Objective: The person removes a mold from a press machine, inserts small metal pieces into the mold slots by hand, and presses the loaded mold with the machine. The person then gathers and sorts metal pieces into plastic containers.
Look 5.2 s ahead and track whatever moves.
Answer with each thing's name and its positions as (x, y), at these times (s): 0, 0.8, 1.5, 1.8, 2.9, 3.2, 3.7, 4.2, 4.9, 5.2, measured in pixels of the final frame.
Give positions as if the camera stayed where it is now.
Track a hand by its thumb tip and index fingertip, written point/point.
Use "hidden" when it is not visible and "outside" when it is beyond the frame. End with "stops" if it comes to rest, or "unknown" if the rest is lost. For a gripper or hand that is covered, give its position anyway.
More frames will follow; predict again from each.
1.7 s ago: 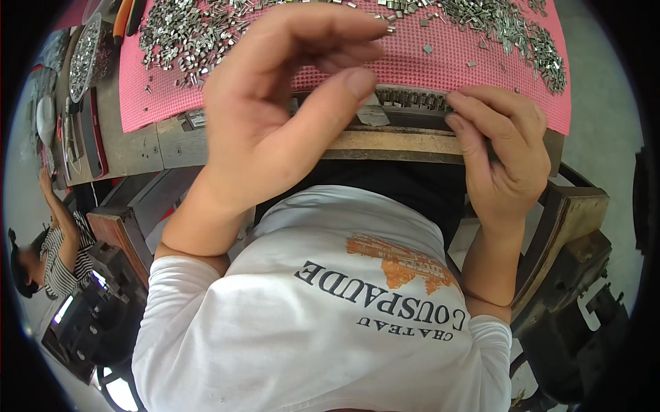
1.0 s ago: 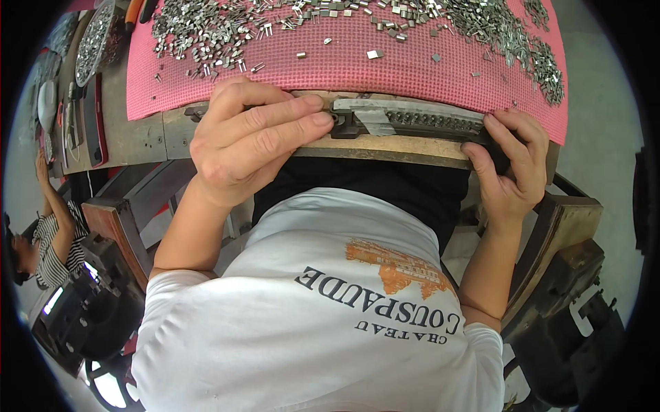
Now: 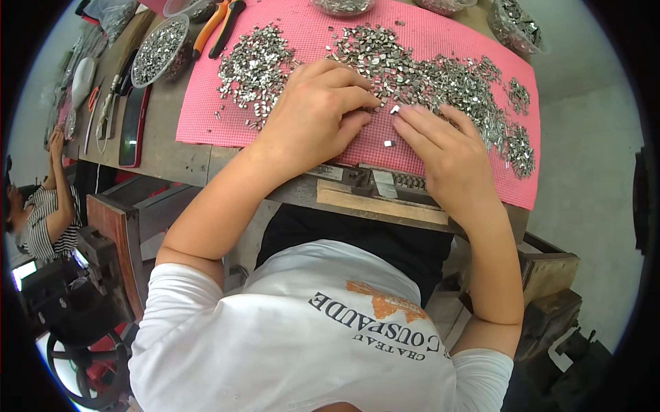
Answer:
small silver metal piece: hidden hidden (424, 144) (423, 144) (417, 165) (404, 179) hidden hidden hidden hidden
small silver metal piece: hidden hidden (387, 142) (385, 142) (393, 170) hidden hidden hidden hidden hidden
left hand: (362, 114)/(370, 101) (372, 130)/(375, 122) (373, 139)/(383, 130) (370, 138)/(375, 131) (375, 170)/(380, 160) (378, 184)/(390, 174) (376, 183)/(390, 168) (373, 187)/(390, 174) (371, 178)/(386, 167) (377, 179)/(392, 167)
right hand: (427, 146)/(400, 122) (445, 168)/(442, 152) (431, 152)/(436, 149) (431, 152)/(435, 146) (421, 171)/(426, 167) (411, 191)/(413, 177) (413, 191)/(416, 177) (413, 182)/(411, 170) (415, 179)/(409, 164) (416, 177)/(407, 159)

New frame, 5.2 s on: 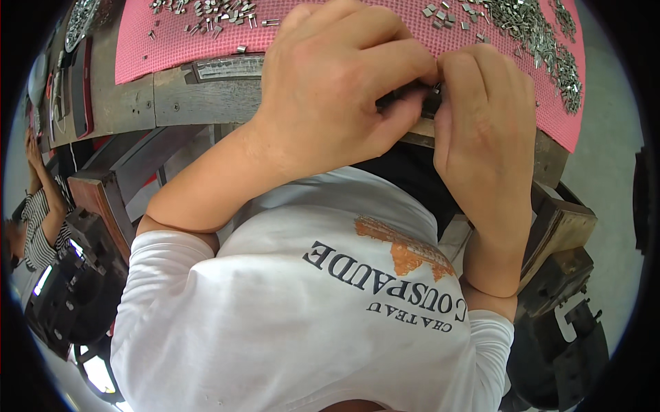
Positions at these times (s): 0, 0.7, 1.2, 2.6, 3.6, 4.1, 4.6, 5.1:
left hand: (396, 89)/(421, 72) (404, 90)/(423, 70) (404, 86)/(422, 60) (428, 13)/(436, 3) (420, 15)/(423, 4) (424, 15)/(424, 5) (426, 17)/(426, 7) (420, 11)/outside
right hand: (452, 90)/(442, 64) (455, 86)/(456, 75) (462, 99)/(469, 89) (472, 37)/(479, 32) (480, 46)/(481, 38) (487, 50)/(485, 38) (480, 47)/(482, 37) (497, 55)/(504, 45)

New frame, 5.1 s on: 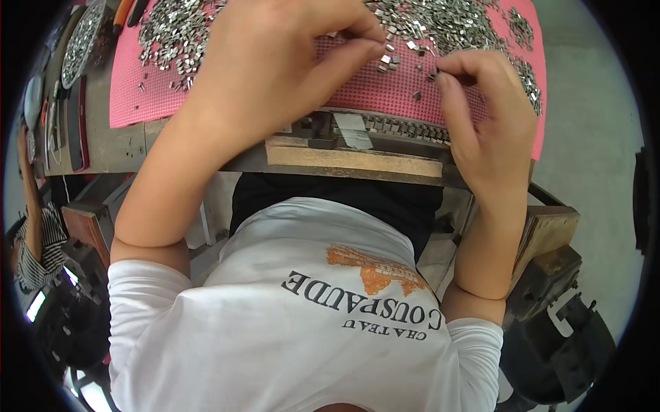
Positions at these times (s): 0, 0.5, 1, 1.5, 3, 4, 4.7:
small silver metal piece: hidden hidden hidden hidden (427, 87) (435, 133) hidden
left hand: (362, 52)/(369, 40) (384, 133)/(398, 123) (372, 125)/(382, 96) (375, 73)/(360, 55) (365, 66)/(368, 54) (388, 137)/(409, 125) (346, 136)/(384, 119)
right hand: (442, 79)/(446, 69) (422, 138)/(431, 128) (428, 135)/(436, 120) (441, 78)/(436, 64) (444, 95)/(445, 90) (447, 145)/(448, 132) (440, 141)/(446, 133)

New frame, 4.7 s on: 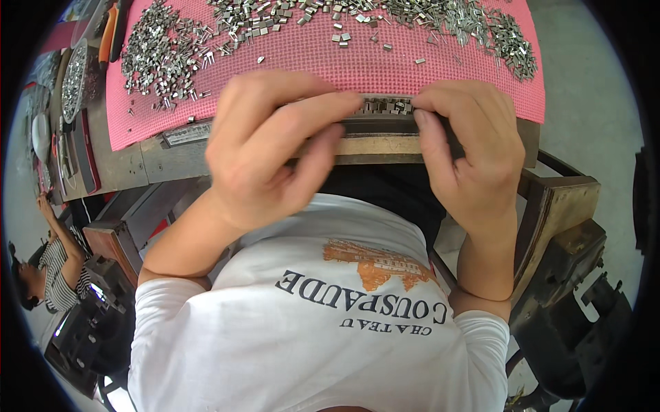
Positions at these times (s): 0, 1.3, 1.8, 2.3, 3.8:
dark slotted metal mold: (384, 113) (427, 107) hidden hidden hidden
long gray metal mold: (190, 134) (369, 105) (390, 112) (353, 118) (367, 116)
left hand: (318, 123)/(345, 98) (366, 127)/(401, 65) (370, 129)/(400, 95) (406, 43)/(420, 39) (363, 80)/(359, 68)
right hand: (423, 114)/(424, 103) (433, 141)/(463, 98) (448, 141)/(446, 129) (509, 76)/(512, 71) (429, 117)/(431, 107)

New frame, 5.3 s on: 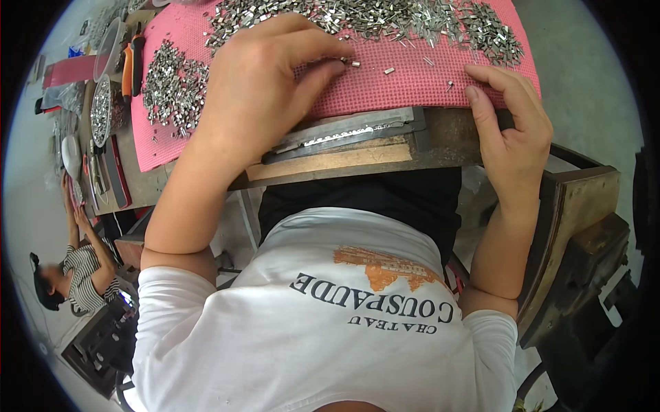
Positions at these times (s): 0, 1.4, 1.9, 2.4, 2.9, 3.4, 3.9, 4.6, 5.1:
long gray metal mold: (344, 135) (385, 128) (388, 128) (350, 137) (350, 127) (357, 126) (319, 135) stops
left hand: (330, 70)/(342, 50) (365, 126)/(365, 116) (354, 130)/(365, 120) (357, 132)/(366, 118) (314, 152)/(328, 133) (266, 155)/(259, 139) (231, 133)/(222, 127) (216, 127)/(211, 123) (223, 134)/(215, 135)
right hand: (474, 87)/(473, 70) (413, 112)/(404, 104) (411, 120)/(401, 111) (409, 123)/(398, 114) (402, 120)/(395, 115) (433, 129)/(415, 109) (323, 111)/(302, 92) (247, 106)/(246, 101) (334, 108)/(324, 102)

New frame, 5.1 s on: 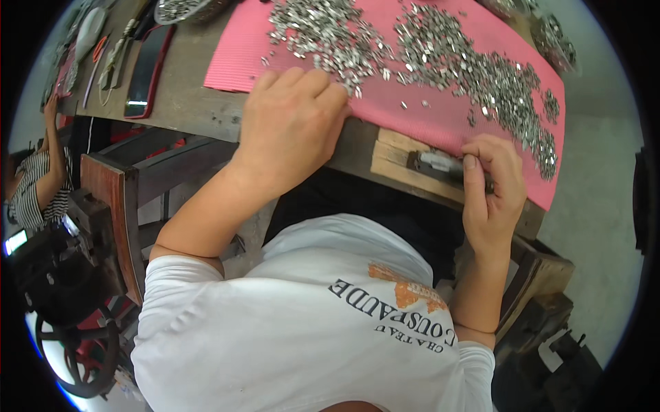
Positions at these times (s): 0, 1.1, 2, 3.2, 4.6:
long gray metal mold: (454, 169) (452, 172) (469, 175) (494, 185) (494, 185)
left hand: (341, 110)/(338, 106) (428, 167)/(435, 161) (432, 176)/(442, 169) (318, 92)/(322, 86) (439, 172)/(447, 166)
right hand: (469, 157)/(468, 151) (455, 177)/(461, 169) (476, 176)/(479, 166) (399, 89)/(403, 85) (457, 181)/(465, 175)

